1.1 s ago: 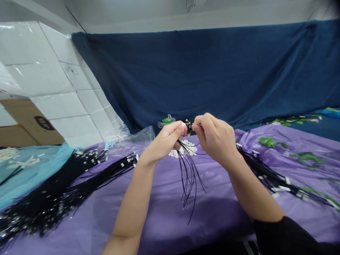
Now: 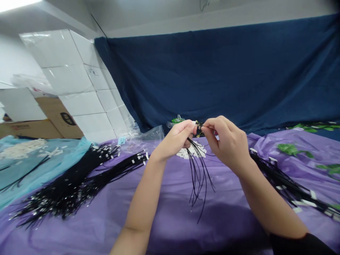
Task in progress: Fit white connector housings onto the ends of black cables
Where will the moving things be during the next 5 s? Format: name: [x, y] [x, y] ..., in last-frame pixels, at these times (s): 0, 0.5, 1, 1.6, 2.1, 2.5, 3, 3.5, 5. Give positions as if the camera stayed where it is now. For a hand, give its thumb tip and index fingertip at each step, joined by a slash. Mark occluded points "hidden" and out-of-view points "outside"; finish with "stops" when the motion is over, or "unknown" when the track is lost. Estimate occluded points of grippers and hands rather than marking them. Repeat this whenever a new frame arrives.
white connector housing: [194, 125] [182, 118] [187, 120] [188, 120] [189, 120] stops
left hand: [196, 121]/[193, 133] [185, 114]/[184, 124] [189, 115]/[188, 127] [191, 116]/[189, 127] [192, 116]/[190, 127] [195, 117]/[191, 127] [197, 119]/[194, 128] [196, 117]/[194, 127] [193, 116]/[192, 129]
right hand: [205, 128]/[206, 127] [199, 143]/[204, 152] [197, 145]/[193, 145] [202, 137]/[201, 138] [257, 97]/[238, 102] [248, 107]/[243, 109] [216, 128]/[217, 130] [219, 121]/[218, 124] [212, 127]/[211, 128]

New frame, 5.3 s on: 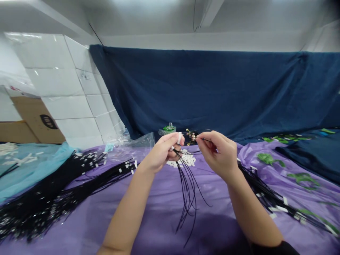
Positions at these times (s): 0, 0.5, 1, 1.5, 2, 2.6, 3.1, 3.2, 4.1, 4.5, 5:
white connector housing: [180, 137] [181, 139] [180, 140] [177, 140] [179, 140] [184, 139] [186, 140] [185, 140] [184, 141] [179, 140] [180, 145]
left hand: [182, 133]/[180, 145] [184, 135]/[179, 147] [183, 135]/[178, 148] [180, 135]/[174, 149] [180, 133]/[175, 148] [190, 137]/[185, 149] [189, 138]/[183, 150] [189, 137]/[183, 150] [185, 136]/[180, 150] [182, 134]/[177, 149] [183, 139]/[178, 154]
right hand: [200, 140]/[199, 141] [207, 140]/[198, 140] [205, 142]/[197, 142] [202, 146]/[192, 145] [202, 144]/[194, 145] [195, 139]/[193, 141] [200, 139]/[194, 143] [199, 140]/[194, 142] [201, 143]/[194, 143] [198, 144]/[193, 144] [196, 148]/[192, 148]

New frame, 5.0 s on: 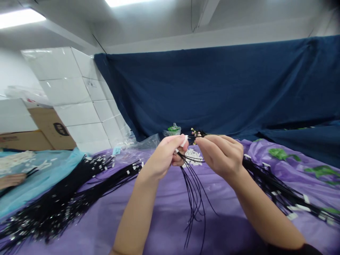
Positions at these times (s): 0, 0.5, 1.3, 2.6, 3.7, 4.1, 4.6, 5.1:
bundle of thin black cables: [192, 176] [194, 177] [197, 179] [195, 176] [185, 174] [186, 172] [192, 174] [194, 177]
white connector housing: [184, 140] [188, 142] [193, 140] [183, 136] [178, 137] [179, 138] [185, 139] [189, 142]
left hand: [187, 134]/[183, 150] [192, 138]/[187, 152] [194, 137]/[192, 150] [185, 133]/[186, 143] [182, 133]/[180, 145] [183, 134]/[180, 146] [188, 136]/[186, 147] [191, 137]/[189, 151]
right hand: [202, 143]/[198, 142] [203, 143]/[201, 144] [203, 138]/[200, 139] [192, 153]/[191, 156] [202, 145]/[196, 144] [257, 107]/[246, 115] [205, 145]/[205, 146] [204, 145]/[205, 149]

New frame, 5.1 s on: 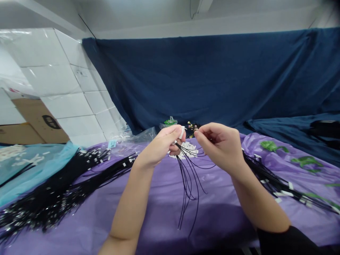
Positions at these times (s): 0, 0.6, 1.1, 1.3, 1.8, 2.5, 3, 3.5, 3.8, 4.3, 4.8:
bundle of thin black cables: [186, 166] [187, 167] [188, 167] [188, 167] [190, 168] [185, 157] [182, 155] [180, 153] [183, 153] [188, 159] [186, 159]
white connector housing: [182, 132] [184, 132] [185, 132] [185, 132] [187, 133] [165, 121] [161, 119] [164, 120] [172, 123] [178, 130] [178, 131]
left hand: [185, 127]/[182, 142] [186, 127]/[184, 141] [187, 128]/[185, 142] [187, 128]/[186, 142] [190, 128]/[187, 143] [166, 115]/[168, 127] [162, 114]/[165, 124] [166, 115]/[167, 125] [175, 118]/[174, 129] [181, 126]/[179, 138] [181, 127]/[180, 140]
right hand: [198, 135]/[198, 140] [198, 135]/[200, 140] [197, 134]/[199, 138] [197, 133]/[196, 134] [197, 133]/[195, 134] [191, 151]/[193, 154] [192, 149]/[190, 147] [248, 125]/[230, 125] [277, 112]/[236, 109] [204, 133]/[203, 137] [204, 132]/[202, 136]

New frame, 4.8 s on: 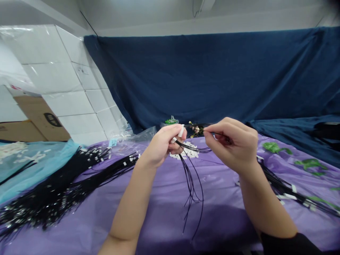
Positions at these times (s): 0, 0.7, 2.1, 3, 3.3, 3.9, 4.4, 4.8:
bundle of thin black cables: [189, 160] [189, 167] [184, 150] [186, 157] [187, 158] [187, 160] [188, 160] [185, 150]
white connector housing: [181, 131] [185, 134] [176, 126] [185, 131] [186, 133] [189, 133] [189, 133] [173, 122]
left hand: [184, 127]/[182, 140] [189, 131]/[184, 144] [180, 122]/[177, 134] [187, 129]/[186, 142] [189, 130]/[187, 145] [191, 135]/[186, 147] [192, 135]/[186, 148] [175, 117]/[176, 129]
right hand: [208, 133]/[206, 137] [200, 136]/[194, 138] [251, 122]/[239, 115] [203, 138]/[204, 144] [202, 138]/[204, 144] [201, 139]/[203, 145] [200, 138]/[203, 145] [200, 135]/[204, 133]

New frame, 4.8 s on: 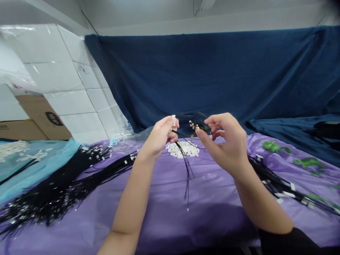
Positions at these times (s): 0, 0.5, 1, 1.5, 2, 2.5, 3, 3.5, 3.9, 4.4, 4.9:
bundle of thin black cables: [186, 147] [197, 129] [191, 140] [190, 141] [192, 143] [194, 144] [194, 146] [181, 142] [181, 142] [188, 147] [189, 147]
white connector housing: [174, 120] [169, 116] [167, 116] [167, 117] [170, 117] [172, 117] [175, 119] [157, 114] [162, 115] [180, 121] [180, 123]
left hand: [176, 115]/[177, 127] [169, 111]/[174, 120] [169, 112]/[171, 119] [171, 112]/[172, 121] [172, 112]/[174, 121] [175, 114]/[181, 115] [177, 114]/[181, 118] [159, 110]/[163, 113] [164, 111]/[167, 114] [183, 118]/[183, 123] [182, 119]/[183, 123]
right hand: [200, 132]/[205, 131] [182, 141]/[188, 151] [179, 150]/[191, 160] [178, 153]/[175, 155] [179, 150]/[178, 155] [180, 150]/[176, 148] [178, 148]/[179, 148] [220, 141]/[212, 151] [254, 141]/[237, 136] [208, 133]/[211, 132] [201, 134]/[200, 137]

